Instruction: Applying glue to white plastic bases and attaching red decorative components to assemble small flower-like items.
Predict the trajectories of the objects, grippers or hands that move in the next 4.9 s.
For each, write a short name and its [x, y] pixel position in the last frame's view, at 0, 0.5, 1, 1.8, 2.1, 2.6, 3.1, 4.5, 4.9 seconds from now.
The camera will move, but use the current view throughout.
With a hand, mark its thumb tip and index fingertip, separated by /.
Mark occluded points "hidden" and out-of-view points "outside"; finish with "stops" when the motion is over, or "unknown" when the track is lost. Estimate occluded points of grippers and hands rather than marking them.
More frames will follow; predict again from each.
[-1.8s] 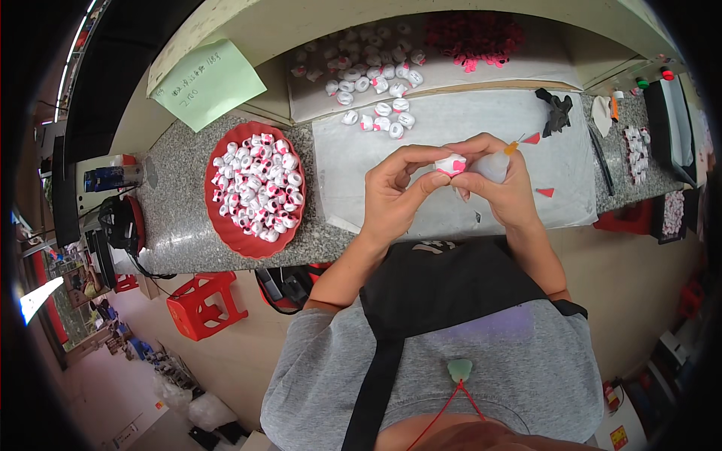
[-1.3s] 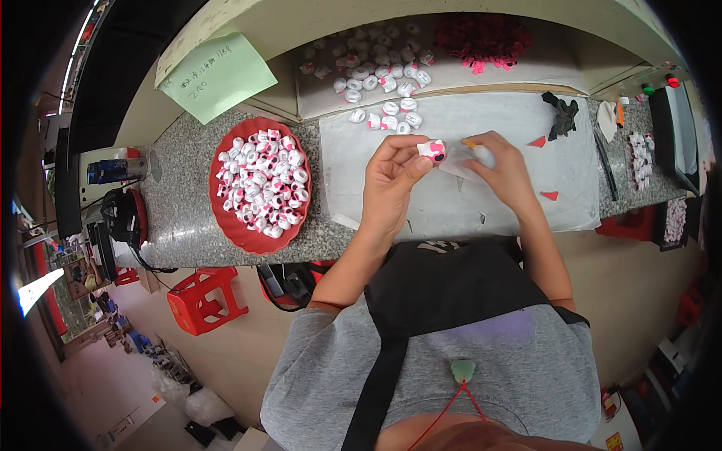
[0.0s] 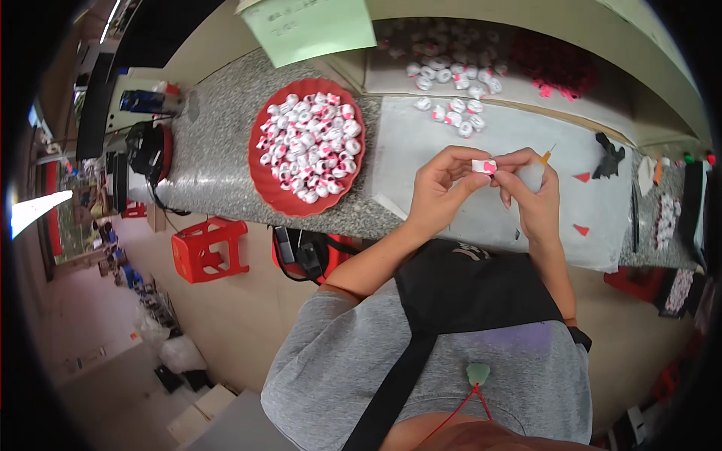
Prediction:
glue bottle with orange nozzle: [531, 175] [552, 165] [579, 186] [580, 228] [574, 231] [577, 232] [572, 232] [569, 103] [576, 185]
white plastic base with pink marks: [494, 86] [494, 86] [495, 95] [511, 159] [514, 161] [514, 162] [515, 166] [461, 130] [503, 149]
left hand: [476, 175]/[476, 153] [439, 114]/[442, 98] [494, 96]/[500, 87] [509, 177]/[510, 144] [511, 178]/[509, 141] [513, 181]/[511, 143] [514, 186]/[514, 149] [462, 144]/[455, 113] [502, 165]/[500, 132]
right hand: [499, 174]/[496, 158] [543, 175]/[546, 152] [576, 198]/[582, 170] [552, 236]/[596, 223] [544, 238]/[590, 225] [552, 240]/[590, 226] [548, 240]/[587, 226] [552, 104]/[556, 99] [544, 176]/[548, 170]

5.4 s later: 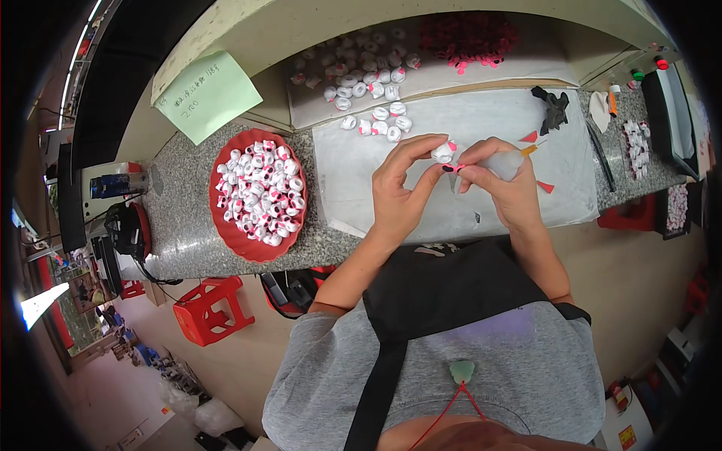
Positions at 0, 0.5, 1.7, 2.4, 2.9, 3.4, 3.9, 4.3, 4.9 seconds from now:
glue bottle with orange nozzle: [503, 165] [497, 163] [495, 173] [441, 171] [496, 159] [543, 155] [522, 209] [514, 215] [517, 216]
white plastic base with pink marks: [443, 151] [448, 162] [452, 170] [360, 179] hidden hidden hidden hidden hidden
white plastic base with pink marks: [403, 123] [403, 123] [403, 123] [403, 123] [413, 128] [427, 135] [431, 154] [436, 156] [437, 159]
left hand: [443, 167]/[441, 140] [446, 178]/[444, 150] [447, 184]/[446, 158] [360, 188]/[347, 173] [410, 131]/[407, 117] [429, 152]/[427, 135] [434, 172]/[421, 134] [438, 175]/[427, 136] [439, 177]/[430, 140]
right hand: [465, 173]/[471, 165] [460, 172]/[466, 156] [459, 185]/[456, 160] [421, 189]/[409, 153] [490, 171]/[486, 146] [536, 170]/[547, 142] [497, 226]/[540, 197] [481, 232]/[528, 205] [489, 228]/[532, 207]

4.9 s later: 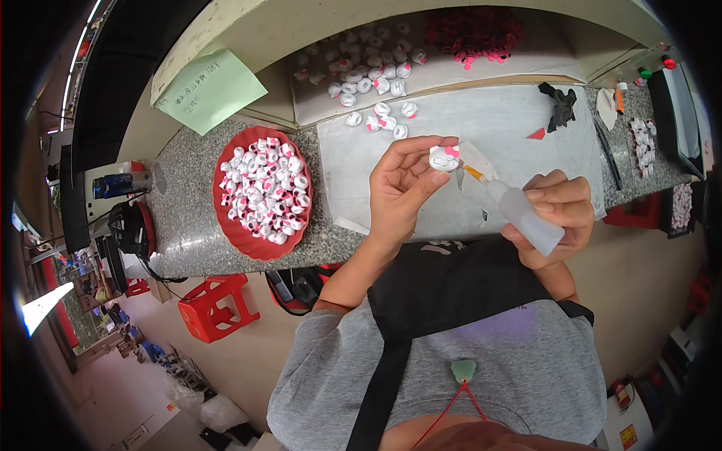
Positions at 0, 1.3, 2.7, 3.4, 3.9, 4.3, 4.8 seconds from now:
glue bottle with orange nozzle: [526, 218] [524, 177] [498, 150] [488, 167] [489, 169] [488, 174] [450, 176]
white plastic base with pink marks: [443, 158] [407, 145] [447, 147] [451, 172] [449, 169] [447, 176] [277, 188]
small pink-red decorative piece: hidden hidden [449, 157] [456, 179] [452, 176] hidden hidden
left hand: [446, 176]/[436, 139] [410, 162]/[397, 128] [446, 164]/[443, 136] [442, 184]/[444, 157] [442, 184]/[445, 159] [444, 185]/[442, 160] [309, 188]/[282, 180]
right hand: [497, 229]/[541, 208] [504, 185]/[533, 161] [466, 160]/[470, 154] [454, 186]/[451, 158] [456, 183]/[451, 156] [459, 187]/[454, 163] [426, 193]/[414, 159]

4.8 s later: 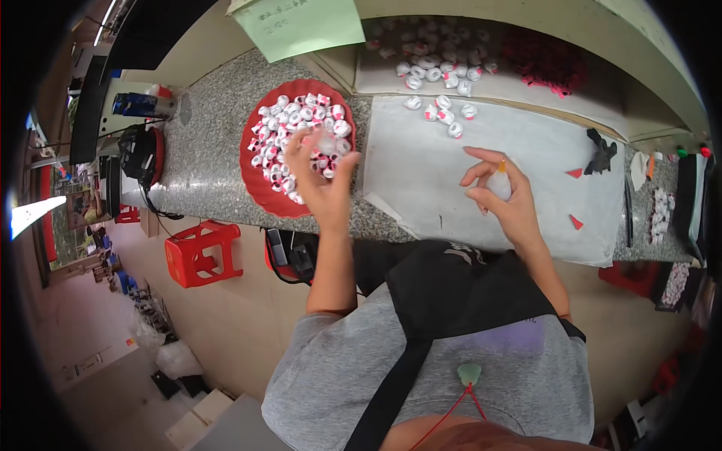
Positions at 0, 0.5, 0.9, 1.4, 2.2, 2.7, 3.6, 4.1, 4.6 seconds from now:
glue bottle with orange nozzle: [499, 185] [558, 191] [560, 182] [600, 206] [556, 245] [561, 248] [557, 248] [560, 241] [553, 96]
white plastic base with pink marks: [469, 110] [479, 120] [488, 129] [503, 144] [505, 155] [507, 161] [509, 169] [504, 162] [438, 129]
left hand: [358, 154]/[334, 138] [468, 116]/[468, 108] [462, 115]/[468, 104] [496, 153]/[502, 129] unknown
right hand: [472, 194]/[469, 159] [547, 199]/[557, 177] [552, 192]/[557, 169] [587, 212]/[608, 195] [521, 251]/[572, 243] [533, 250]/[575, 243] [520, 254]/[572, 246] [534, 245]/[577, 232] [545, 100]/[551, 86]

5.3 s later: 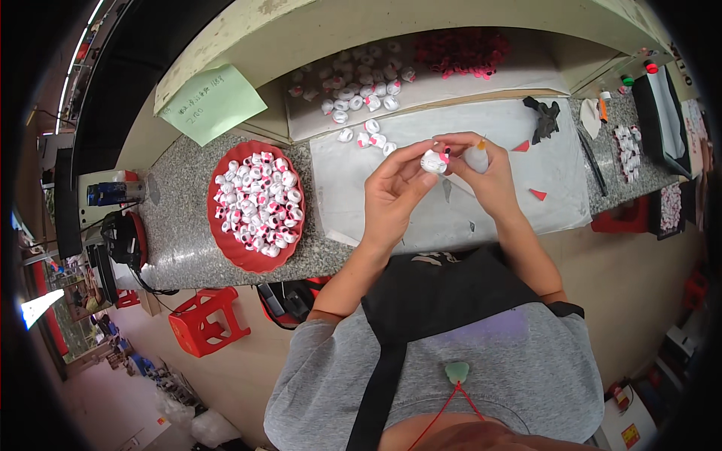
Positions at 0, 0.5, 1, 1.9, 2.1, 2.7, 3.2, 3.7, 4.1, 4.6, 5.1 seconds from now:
glue bottle with orange nozzle: [476, 158] [508, 175] [497, 179] [486, 190] [488, 188] [470, 194] [473, 164] [503, 162] [532, 203] [504, 222] [503, 220]
white plastic base with pink marks: [434, 161] [429, 166] [441, 170] [446, 188] [447, 183] [429, 198] hidden hidden hidden hidden hidden
white plastic base with pink marks: [389, 149] [389, 149] [389, 149] [389, 149] [389, 149] [389, 149] [389, 149] [408, 153] [428, 162] stops
small pink-red decorative piece: [447, 151] [462, 173] [443, 179] [449, 195] [448, 191] hidden hidden hidden hidden hidden hidden
left hand: [434, 178]/[429, 143] [429, 184]/[421, 149] [437, 187]/[437, 159] [438, 201]/[441, 175] [439, 198]/[440, 170] [423, 212]/[420, 189] [365, 168]/[363, 153] [416, 166]/[410, 148] [430, 177]/[420, 147] stops
right hand: [448, 162]/[441, 142] [472, 180]/[476, 172] [459, 184]/[466, 178] [450, 200]/[451, 176] [453, 197]/[451, 173] [432, 204]/[429, 183] [465, 179]/[465, 141] [504, 178]/[501, 141] [508, 210]/[547, 186] [480, 233]/[515, 210] [481, 227]/[514, 210]

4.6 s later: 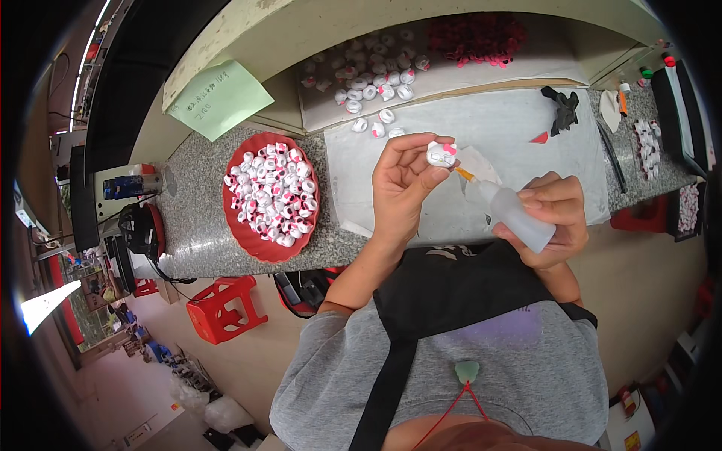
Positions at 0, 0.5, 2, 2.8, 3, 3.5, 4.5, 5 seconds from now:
glue bottle with orange nozzle: [518, 216] [516, 214] [513, 217] [494, 90] [478, 66] [475, 96] [507, 163] [492, 168]
white plastic base with pink marks: [441, 153] [438, 153] [449, 161] [369, 137] [368, 143] [368, 140] [453, 157] [457, 170]
left hand: [446, 172]/[431, 137] [443, 170]/[428, 135] [454, 180]/[444, 146] [375, 153]/[356, 125] [375, 157]/[354, 130] [372, 152]/[354, 128] [452, 173]/[448, 142] [448, 184]/[450, 156]
right hand: [493, 227]/[529, 204] [494, 221]/[528, 204] [490, 224]/[522, 207] [487, 102]/[487, 83] [480, 79]/[476, 59] [479, 98]/[477, 88] [471, 169]/[477, 162] [459, 187]/[458, 156]

